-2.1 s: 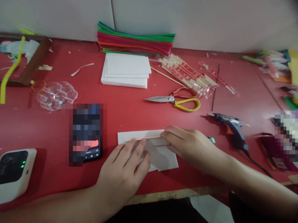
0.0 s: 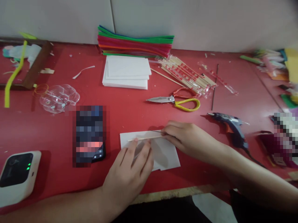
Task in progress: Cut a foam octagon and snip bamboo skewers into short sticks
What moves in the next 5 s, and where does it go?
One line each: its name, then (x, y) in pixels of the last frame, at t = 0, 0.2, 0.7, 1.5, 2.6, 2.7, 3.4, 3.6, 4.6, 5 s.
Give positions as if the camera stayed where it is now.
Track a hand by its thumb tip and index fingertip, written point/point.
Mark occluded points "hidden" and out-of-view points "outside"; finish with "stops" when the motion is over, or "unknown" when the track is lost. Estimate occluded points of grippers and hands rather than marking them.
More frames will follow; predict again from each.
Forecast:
green-handled craft knife: (179, 133) (179, 133) (180, 133) hidden (178, 132) (178, 133) (179, 131) (181, 132) (188, 131) (188, 130)
right hand: (165, 135)/(165, 138) (164, 135)/(164, 138) (165, 135)/(165, 139) (171, 133)/(165, 135) (170, 138)/(159, 140) (169, 137)/(158, 140) (172, 136)/(157, 139) (173, 136)/(161, 140) (180, 134)/(167, 139) (177, 135)/(173, 135)

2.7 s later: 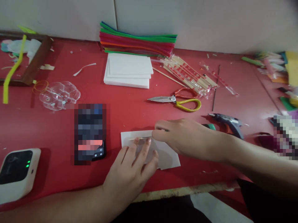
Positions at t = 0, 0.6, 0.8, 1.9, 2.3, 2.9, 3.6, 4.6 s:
bamboo skewer: (152, 138) (152, 137) (152, 137) (152, 137) (152, 137) (156, 137) (167, 124) (155, 130)
green-handled craft knife: (179, 133) (180, 131) (183, 132) (189, 131) (190, 130) (198, 135) (197, 133) (183, 132)
left hand: (147, 160)/(155, 154) (148, 160)/(154, 153) (148, 160)/(153, 153) (149, 159)/(154, 153) (148, 159)/(153, 152) (149, 159)/(153, 148) (138, 166)/(135, 150) (140, 165)/(142, 155)
right hand: (170, 136)/(159, 140) (173, 136)/(158, 139) (174, 135)/(162, 140) (181, 134)/(168, 138) (178, 135)/(175, 135) (182, 137)/(177, 138) (192, 132)/(189, 133) (174, 129)/(169, 130)

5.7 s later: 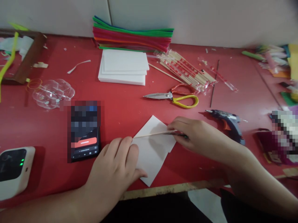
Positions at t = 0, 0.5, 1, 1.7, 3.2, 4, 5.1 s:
green-handled craft knife: (184, 136) (185, 136) (185, 139) (186, 139) (181, 131) (181, 130) (184, 133)
left hand: (144, 167)/(134, 149) (147, 164)/(136, 146) (152, 167)/(143, 144) (153, 167)/(146, 146) (153, 168)/(146, 145) stops
right hand: (175, 134)/(169, 133) (178, 134)/(174, 134) (175, 136)/(171, 137) (173, 137)/(169, 138) (169, 135)/(157, 132) (168, 136)/(156, 132) (173, 138)/(157, 132)

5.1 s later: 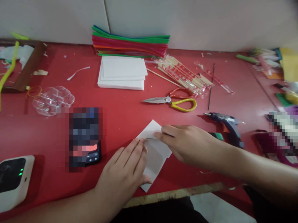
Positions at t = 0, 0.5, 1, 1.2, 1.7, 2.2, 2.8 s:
white foam sheet: (150, 155) (150, 155) (150, 155) (150, 155) (142, 147) stops
bamboo skewer: (153, 139) (155, 139) (160, 138) (159, 137) (153, 124) (149, 127) (147, 132)
green-handled craft knife: (183, 137) (187, 137) (192, 141) (193, 142) (179, 130) (182, 129) (183, 132)
left hand: (155, 175)/(146, 149) (155, 174)/(146, 149) (153, 175)/(146, 150) (150, 173)/(148, 155) (146, 177)/(145, 154) (157, 172)/(149, 151) (163, 193)/(154, 168)

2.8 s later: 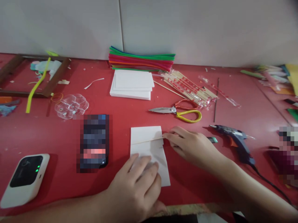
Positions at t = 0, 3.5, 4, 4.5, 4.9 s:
bamboo skewer: (151, 140) (153, 146) stops
green-handled craft knife: (188, 143) hidden hidden (185, 148) (178, 142)
left hand: (167, 205)/(158, 177) (144, 169)/(147, 150) stops

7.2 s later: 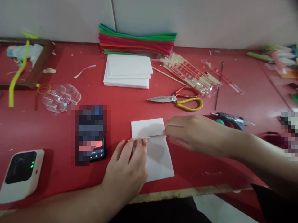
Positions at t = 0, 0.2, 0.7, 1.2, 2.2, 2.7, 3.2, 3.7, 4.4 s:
bamboo skewer: (151, 137) (151, 137) (153, 137) (164, 131) (152, 134) (156, 134) (153, 135) stops
green-handled craft knife: (186, 129) (188, 129) (191, 133) (194, 130) (182, 130) (181, 134) (178, 131) (176, 130) (175, 128)
left hand: (142, 159)/(147, 140) (142, 159)/(146, 140) (143, 159)/(146, 140) (138, 156)/(149, 134) (147, 163)/(146, 150) (145, 167)/(152, 157) (155, 166)/(155, 150) (156, 169)/(155, 150) (156, 168)/(153, 150)
right hand: (175, 134)/(172, 139) (176, 134)/(174, 139) (181, 134)/(175, 133) (189, 130)/(184, 130) (175, 130)/(169, 128) (174, 133)/(171, 135) (171, 132)/(168, 134) (169, 130)/(166, 133) (167, 126)/(161, 128)

